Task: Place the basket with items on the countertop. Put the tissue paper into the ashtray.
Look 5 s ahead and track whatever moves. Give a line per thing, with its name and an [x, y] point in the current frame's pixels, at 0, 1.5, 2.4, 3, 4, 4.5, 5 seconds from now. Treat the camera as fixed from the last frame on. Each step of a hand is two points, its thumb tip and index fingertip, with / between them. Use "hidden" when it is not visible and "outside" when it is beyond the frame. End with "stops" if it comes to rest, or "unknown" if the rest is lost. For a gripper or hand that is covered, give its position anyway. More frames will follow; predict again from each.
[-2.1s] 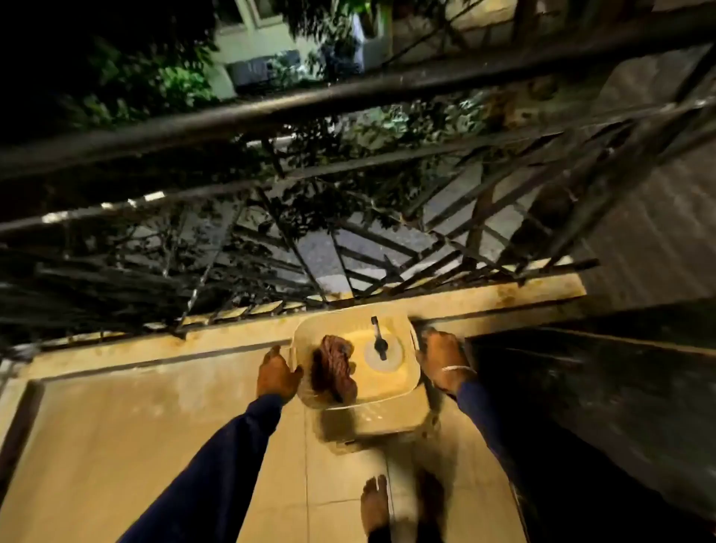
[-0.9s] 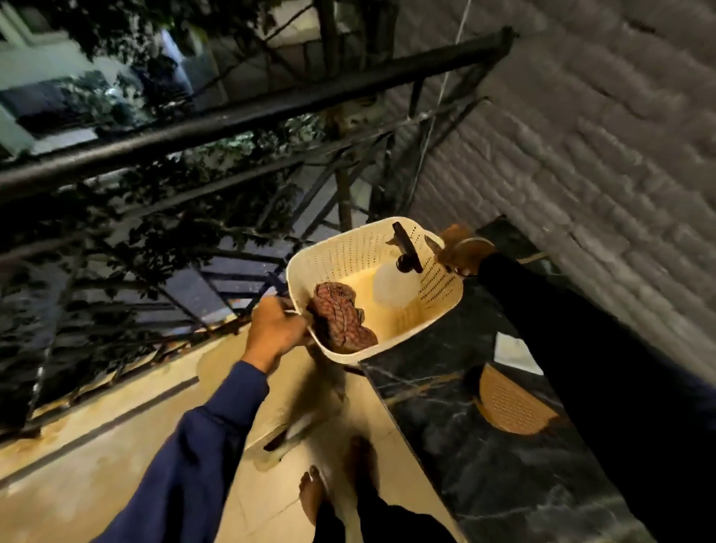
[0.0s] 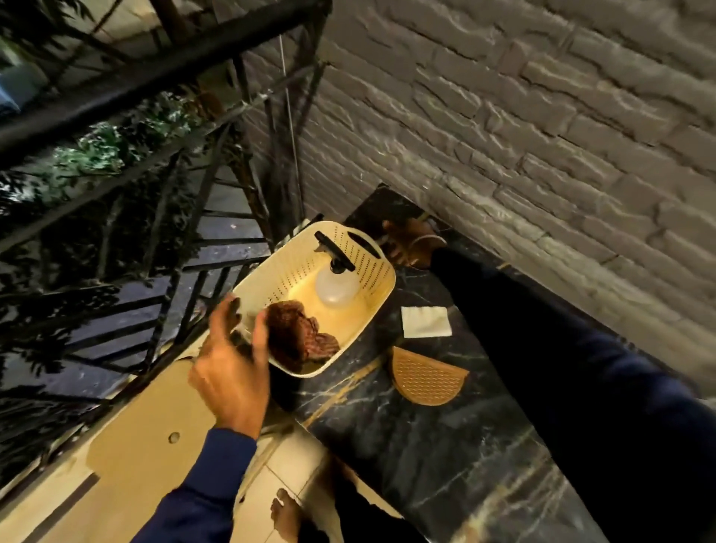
white folded tissue paper: [426, 322] [495, 335] [467, 349] [469, 344] [576, 401] [566, 385] [519, 251]
brown semicircular tissue holder: [426, 377] [460, 373] [459, 368] [459, 362] [561, 400] [555, 387] [499, 273]
small clear glass: hidden [535, 321] [535, 321] [535, 321] [549, 312] [555, 307] [461, 223]
left hand: [262, 315]/[228, 304] [471, 353]/[462, 348] [471, 344]/[467, 342] [464, 344]/[466, 344] [529, 320]/[537, 314] [565, 323]/[544, 308] [466, 254]/[459, 216]
right hand: [381, 239]/[390, 250] [494, 336]/[503, 328] [474, 336]/[478, 342] [458, 350]/[472, 345] [565, 402]/[580, 405] [554, 385]/[570, 388] [508, 265]/[527, 260]

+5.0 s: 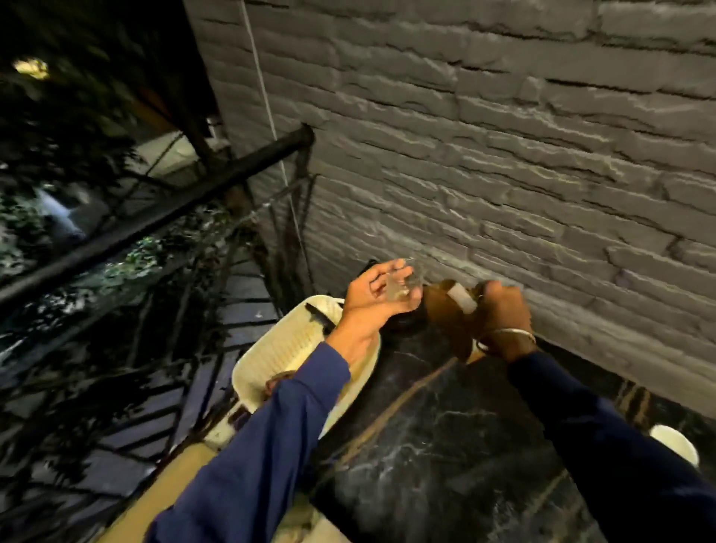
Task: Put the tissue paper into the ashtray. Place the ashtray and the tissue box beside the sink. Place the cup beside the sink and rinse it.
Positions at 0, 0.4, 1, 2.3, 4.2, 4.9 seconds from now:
white folded tissue paper: [462, 298] [235, 306] [150, 471] [169, 473] hidden hidden
brown semicircular tissue holder: [452, 319] [237, 324] [173, 478] [188, 484] hidden hidden
small clear glass: [399, 280] [117, 373] outside hidden hidden hidden
white cup with handle: [675, 444] hidden hidden hidden [685, 460] [664, 454]
left hand: [412, 305]/[402, 275] [155, 378]/[120, 361] outside [132, 517]/[89, 517] [678, 487]/[689, 450] [670, 487]/[661, 435]
right hand: [457, 311]/[474, 305] [182, 348]/[220, 307] [100, 503]/[131, 470] [133, 480]/[160, 454] outside outside/[675, 541]

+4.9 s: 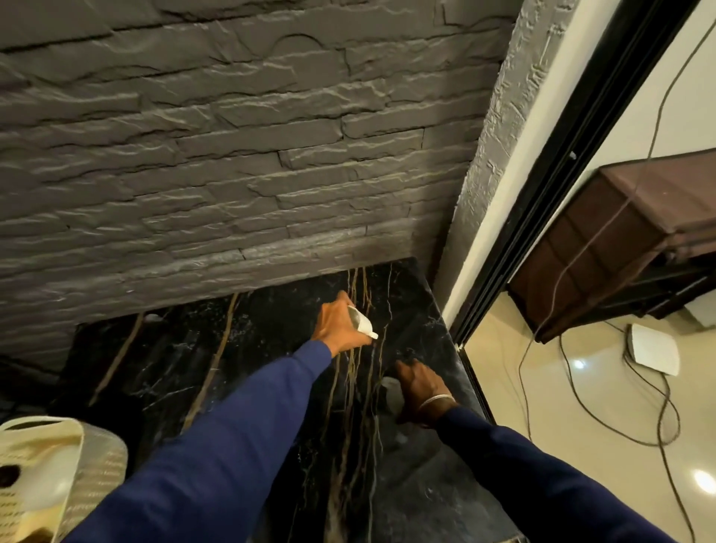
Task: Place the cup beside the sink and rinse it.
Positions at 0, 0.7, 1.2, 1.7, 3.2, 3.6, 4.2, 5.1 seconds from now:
white cup with handle: [358, 322] [215, 375] outside outside outside outside outside outside
white cup with handle: [393, 396] [301, 351] [113, 386] outside hidden hidden outside outside
left hand: [371, 342]/[354, 309] [244, 398]/[220, 356] [54, 497]/[3, 451] outside outside outside outside outside
right hand: [391, 410]/[393, 374] [271, 381]/[298, 332] [56, 471]/[65, 402] outside unknown

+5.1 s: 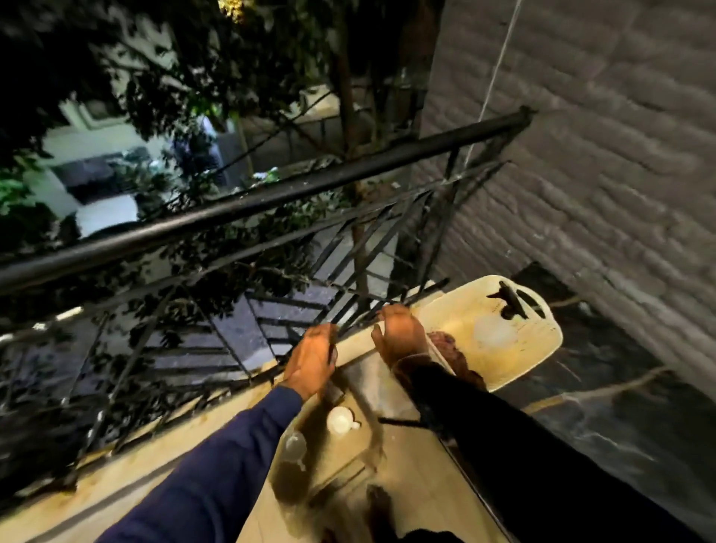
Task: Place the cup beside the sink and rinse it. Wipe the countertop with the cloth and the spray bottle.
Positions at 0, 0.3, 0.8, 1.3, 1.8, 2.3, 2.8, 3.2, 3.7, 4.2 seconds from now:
reddish checked cloth: [453, 356] [453, 356] [453, 356] [462, 372] [463, 373] [471, 335] [539, 315] [642, 425] outside outside
white spray bottle with black trigger: [498, 325] [498, 325] [498, 325] [507, 320] [502, 321] [522, 302] [658, 333] outside outside outside
left hand: [335, 348]/[338, 330] [396, 309]/[402, 302] [481, 320]/[481, 314] [464, 372]/[467, 341] [467, 378]/[465, 346] [495, 349]/[481, 324] [585, 321]/[559, 307] [688, 447]/[694, 393] outside outside
right hand: [376, 337]/[383, 325] [447, 305]/[451, 302] [522, 314]/[534, 314] [495, 319]/[509, 308] [491, 309]/[499, 310] [516, 280]/[528, 280] [654, 288]/[671, 277] outside outside outside

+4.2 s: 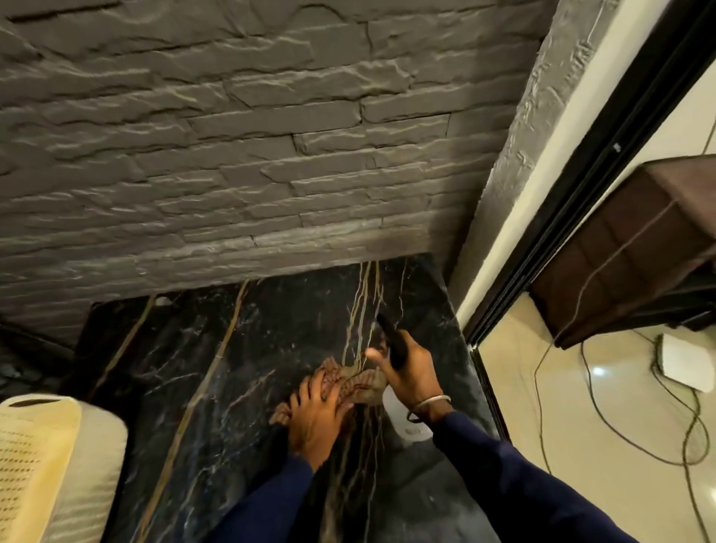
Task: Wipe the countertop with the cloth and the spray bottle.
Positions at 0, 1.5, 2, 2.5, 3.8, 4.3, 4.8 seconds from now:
reddish checked cloth: [330, 389] [314, 304] [330, 327] [349, 353] [270, 434] [484, 442] [447, 350]
white spray bottle with black trigger: [403, 394] [422, 396] [416, 437] [409, 482] outside outside outside
left hand: [347, 408]/[336, 396] [326, 304]/[319, 293] unknown
right hand: [368, 350]/[379, 332] [392, 339]/[397, 354] unknown

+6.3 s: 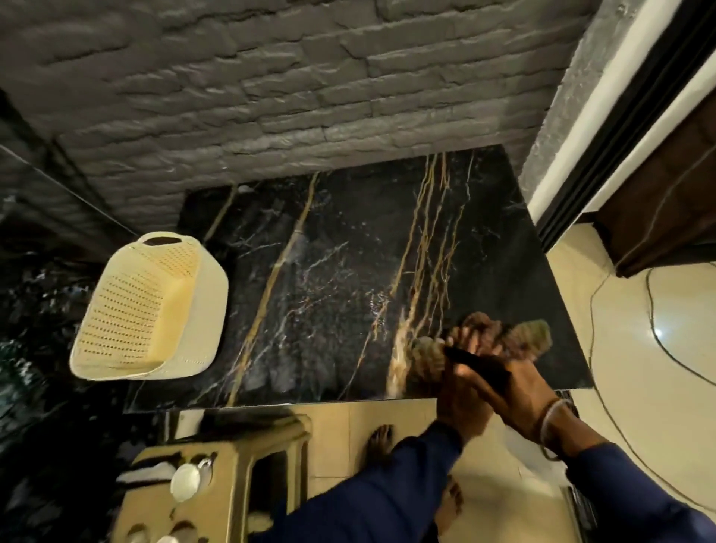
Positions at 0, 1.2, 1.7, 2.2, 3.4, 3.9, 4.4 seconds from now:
reddish checked cloth: [481, 341] [333, 273] [310, 280] [288, 286] hidden [269, 198] [417, 174]
white spray bottle with black trigger: [520, 425] [402, 305] [448, 310] [441, 294] [366, 211] [369, 192] [441, 206]
left hand: [479, 389]/[475, 355] [343, 276]/[340, 259] unknown
right hand: [464, 365]/[447, 340] [351, 275]/[346, 260] [381, 280]/[385, 283] [378, 263]/[382, 274] [326, 184]/[328, 185] [333, 158]/[344, 170] [411, 166]/[419, 181]

